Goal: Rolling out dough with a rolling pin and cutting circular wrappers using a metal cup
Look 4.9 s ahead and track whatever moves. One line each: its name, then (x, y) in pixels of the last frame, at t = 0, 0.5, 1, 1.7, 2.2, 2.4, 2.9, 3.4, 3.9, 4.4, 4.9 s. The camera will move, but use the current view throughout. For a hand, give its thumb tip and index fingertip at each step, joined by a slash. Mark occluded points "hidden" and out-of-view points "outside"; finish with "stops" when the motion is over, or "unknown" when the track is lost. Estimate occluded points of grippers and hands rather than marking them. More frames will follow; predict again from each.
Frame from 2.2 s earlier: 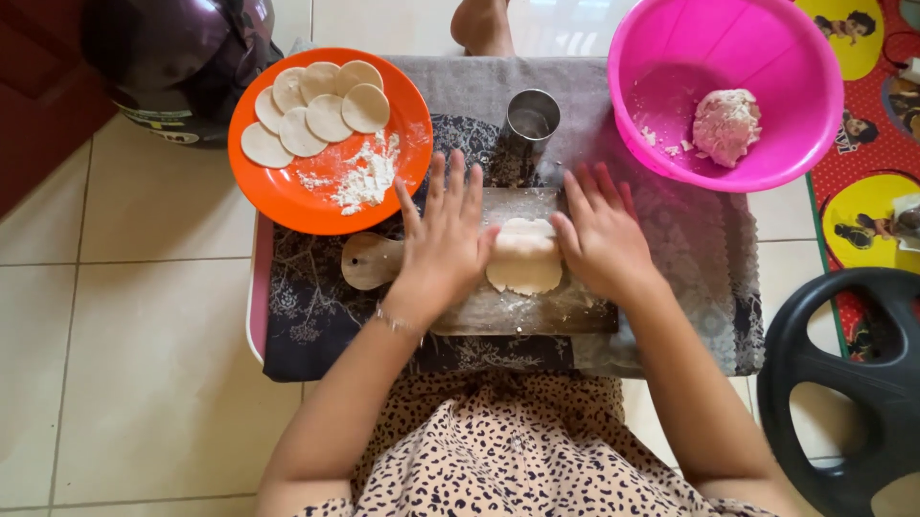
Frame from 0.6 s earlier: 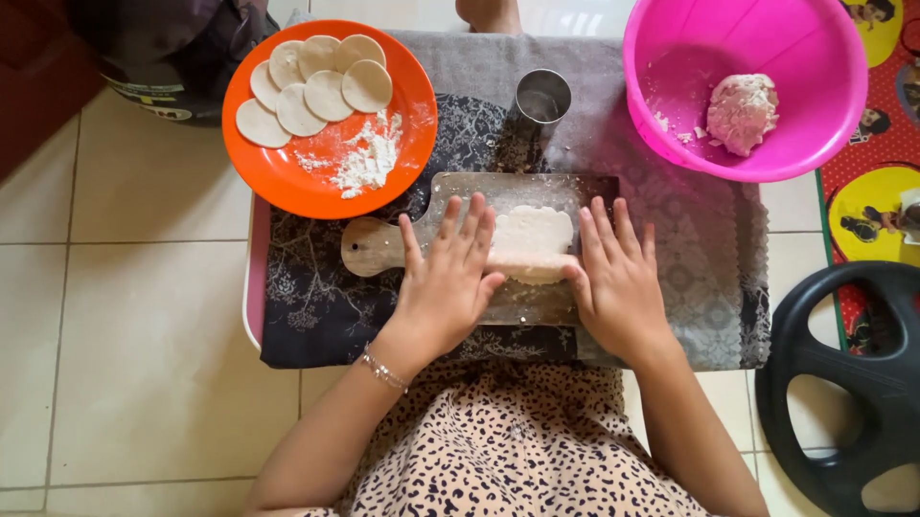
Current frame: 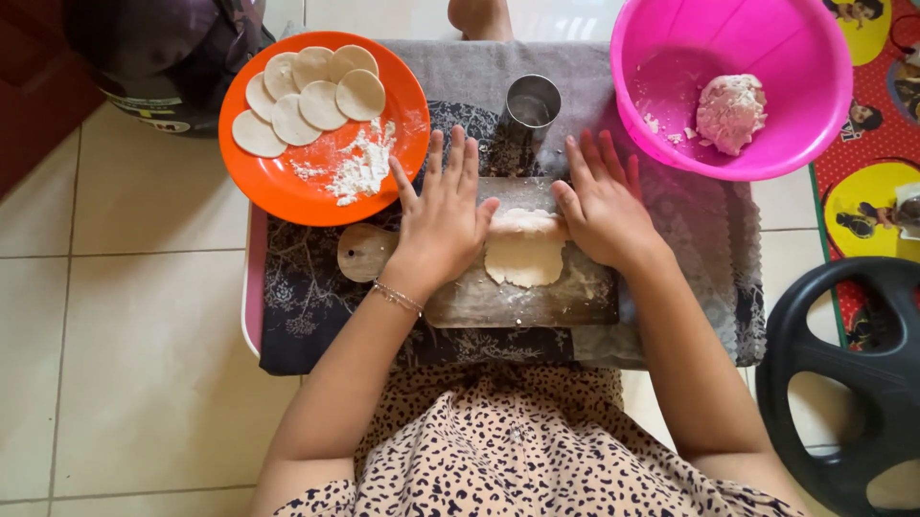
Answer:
wooden rolling pin: (523, 225) (521, 258) (528, 247) (523, 234) (522, 259) (524, 243) (521, 273) (521, 240) (524, 200) (525, 190) (521, 162)
left hand: (493, 195)/(471, 140) (496, 259)/(479, 200) (498, 227)/(478, 170) (494, 205)/(469, 149) (496, 249)/(472, 190) (497, 222)/(471, 167) (496, 276)/(474, 214) (496, 223)/(469, 162) (577, 325)/(545, 248) (581, 327)/(537, 241) (581, 330)/(533, 238)
right hand: (556, 186)/(570, 139) (556, 252)/(570, 195) (562, 224)/(578, 172) (552, 200)/(571, 155) (554, 243)/(572, 190) (553, 212)/(572, 167) (554, 267)/(567, 212) (559, 199)/(566, 158) (544, 193)/(542, 180) (554, 169)/(555, 144) (546, 173)/(549, 152)

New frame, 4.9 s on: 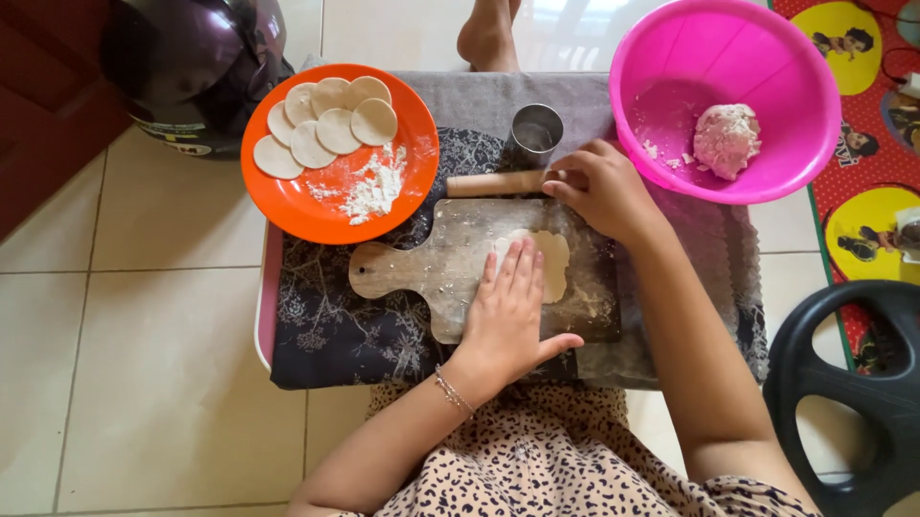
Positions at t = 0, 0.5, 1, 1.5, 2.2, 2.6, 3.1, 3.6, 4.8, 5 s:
metal cup: (533, 138) (534, 124) (544, 250) (532, 263) (530, 263) (533, 262) (539, 274) (531, 275) (524, 269) (544, 265)
left hand: (585, 346)/(538, 256) (592, 342)/(559, 245) (512, 266)/(518, 226) (516, 266)/(521, 229) (516, 262)/(530, 230) (514, 259)/(529, 231) (509, 266)/(516, 244) (476, 243)/(480, 228) (479, 238)/(484, 232) (487, 251)/(490, 239)
right hand: (550, 194)/(553, 174) (522, 154)/(549, 88) (547, 288)/(579, 190) (530, 292)/(539, 224) (530, 281)/(535, 221) (531, 284)/(533, 221) (507, 294)/(518, 225) (506, 275)/(504, 253) (498, 264)/(500, 248) (531, 253)/(530, 232)

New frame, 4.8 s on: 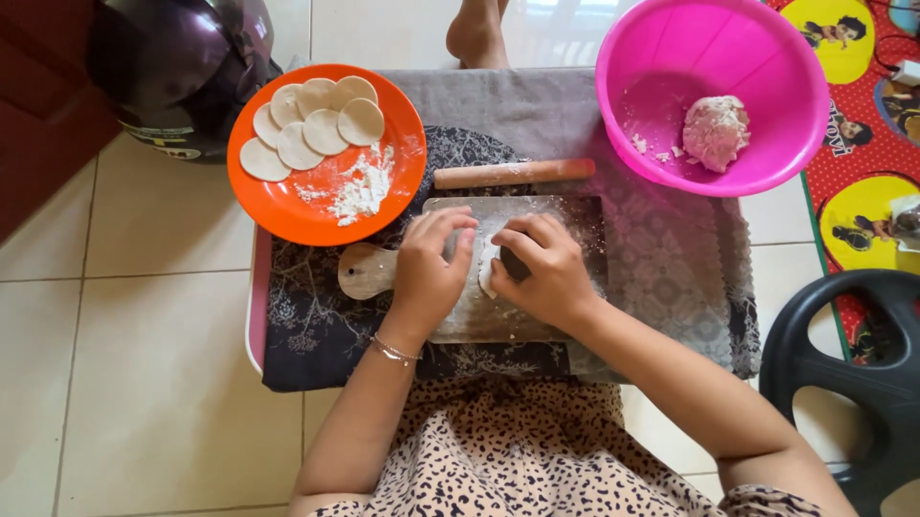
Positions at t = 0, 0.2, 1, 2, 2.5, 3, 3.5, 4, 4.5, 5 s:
metal cup: (516, 261) (537, 257) (626, 247) (648, 247) (659, 247) stops
ring-shaped dough scrap: hidden hidden (533, 294) (596, 229) (663, 186) (717, 125) (672, 158) stops
left hand: (472, 231)/(477, 225) (482, 243)/(484, 232) (494, 249)/(500, 226) (531, 258)/(541, 238) (526, 258)/(538, 229) (529, 255)/(524, 246) (532, 254)/(526, 238) (511, 258)/(504, 256) (513, 263)/(503, 260) (510, 265)/(499, 265)
right hand: (492, 256)/(493, 240) (525, 245)/(523, 223) (603, 235)/(608, 217) (625, 226)/(610, 208) (701, 191)/(693, 153) (757, 122)/(756, 108) (645, 190)/(634, 180) (541, 266)/(546, 252) (546, 264)/(553, 255) (552, 268)/(554, 261)

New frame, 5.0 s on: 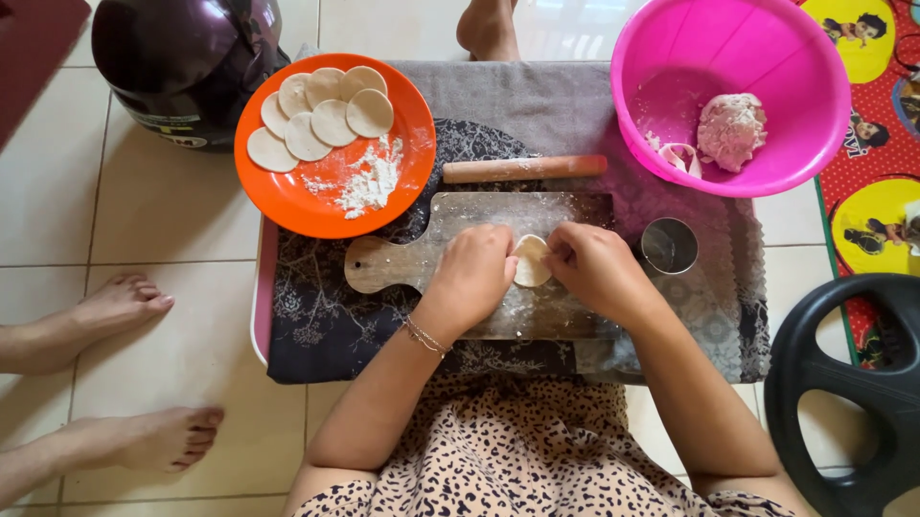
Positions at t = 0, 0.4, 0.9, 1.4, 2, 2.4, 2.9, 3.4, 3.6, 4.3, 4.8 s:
round flat dough wrapper: (530, 261) (530, 259) (529, 260) (529, 257) (532, 229) (528, 235) (439, 195) (307, 162) (310, 161) (302, 155) (302, 155)
left hand: (512, 261)/(501, 261) (518, 263)/(510, 251) (521, 257)/(511, 262) (523, 262)/(512, 265) (527, 241)/(517, 238) (522, 236)/(511, 212) (432, 195)/(431, 182) (306, 154)/(307, 148) (302, 153)/(295, 141) (284, 149)/(275, 140) (279, 170)/(283, 177)
right hand: (554, 265)/(556, 257) (545, 270)/(550, 260) (543, 271)/(548, 258) (542, 271)/(546, 257) (547, 238)/(551, 225) (542, 244)/(544, 220) (536, 227)/(534, 216) (549, 222)/(541, 217) (551, 221)/(543, 216) (573, 214)/(564, 208) (563, 208)/(556, 202)

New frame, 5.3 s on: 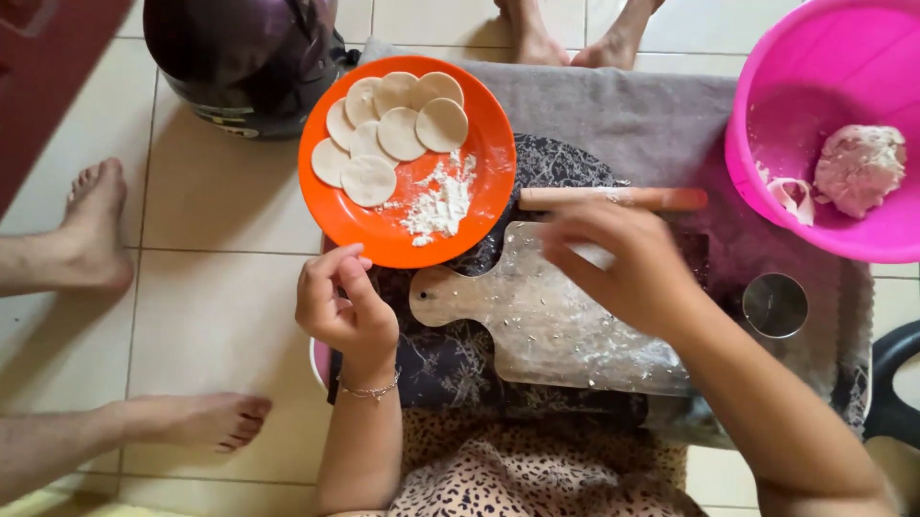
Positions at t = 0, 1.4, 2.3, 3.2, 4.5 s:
large lump of dough: (860, 168) (860, 168) (860, 168) (860, 168) (857, 130)
left hand: (351, 260)/(359, 249) (322, 272)/(344, 267) (306, 269)/(327, 265) (301, 275)/(325, 272) (298, 278)/(323, 275)
right hand: (551, 259)/(543, 232) (456, 195)/(449, 183) (918, 178)/(910, 152) outside (867, 149)/(889, 95)

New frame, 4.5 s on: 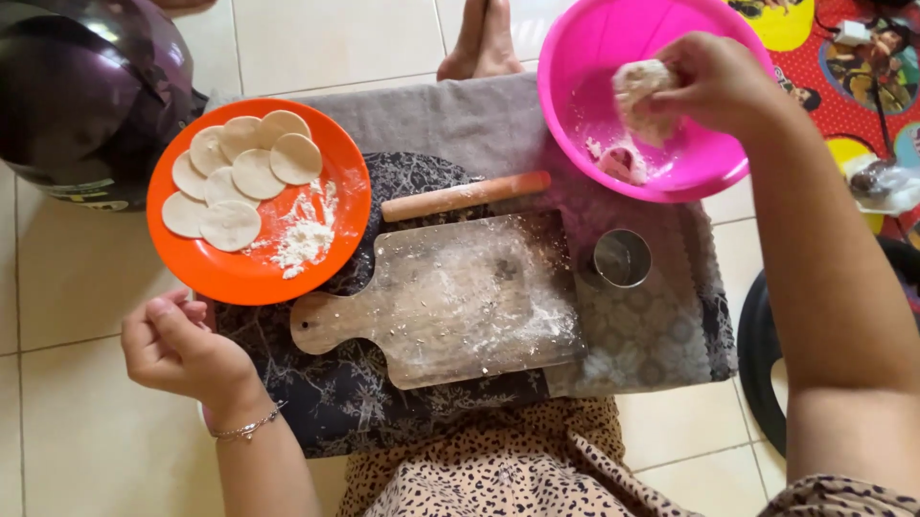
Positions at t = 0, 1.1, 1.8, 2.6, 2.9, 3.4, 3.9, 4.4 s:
large lump of dough: (647, 101) (617, 116) stops
right hand: (655, 114)/(661, 69) (645, 153)/(665, 158) (649, 166)/(651, 156) (616, 123)/(641, 123) (637, 112)/(638, 129) (708, 40)/(687, 42) (698, 45)/(708, 76) (722, 16)/(738, 92)

